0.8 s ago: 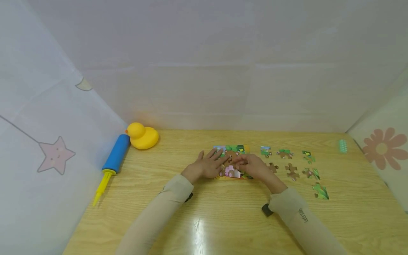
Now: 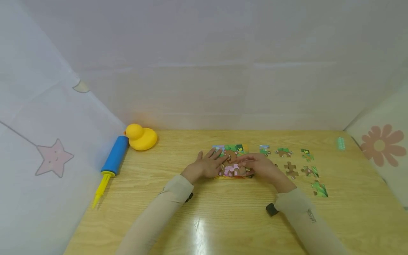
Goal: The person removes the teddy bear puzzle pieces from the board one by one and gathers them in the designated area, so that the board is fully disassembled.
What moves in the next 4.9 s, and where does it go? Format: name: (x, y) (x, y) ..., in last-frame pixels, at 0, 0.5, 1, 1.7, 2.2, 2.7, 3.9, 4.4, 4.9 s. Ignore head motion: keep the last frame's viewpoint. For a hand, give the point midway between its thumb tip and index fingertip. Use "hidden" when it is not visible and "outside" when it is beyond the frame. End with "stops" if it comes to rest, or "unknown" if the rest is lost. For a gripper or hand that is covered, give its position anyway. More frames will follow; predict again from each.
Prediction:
pink and brown puzzle piece: (238, 169) (249, 165) (267, 165) (285, 175) (295, 186) stops
right hand: (234, 161) (247, 157) (262, 157) (284, 168) (293, 178) (299, 179) (281, 159) (247, 159) (227, 161)

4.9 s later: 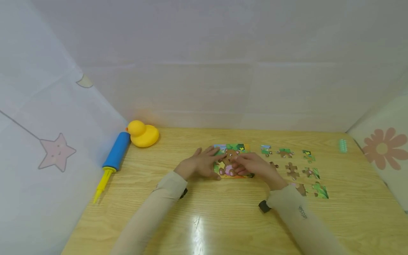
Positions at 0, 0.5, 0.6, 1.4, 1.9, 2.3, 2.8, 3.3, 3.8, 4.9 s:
yellow, green and brown corner puzzle piece: (221, 170) (221, 170) (221, 170) (221, 169) (221, 168) (226, 167) (248, 170) (266, 180) (274, 187) (275, 187)
right hand: (228, 160) (224, 160) (223, 161) (219, 162) (219, 162) (227, 159) (246, 164) (262, 171) (270, 176) (271, 172)

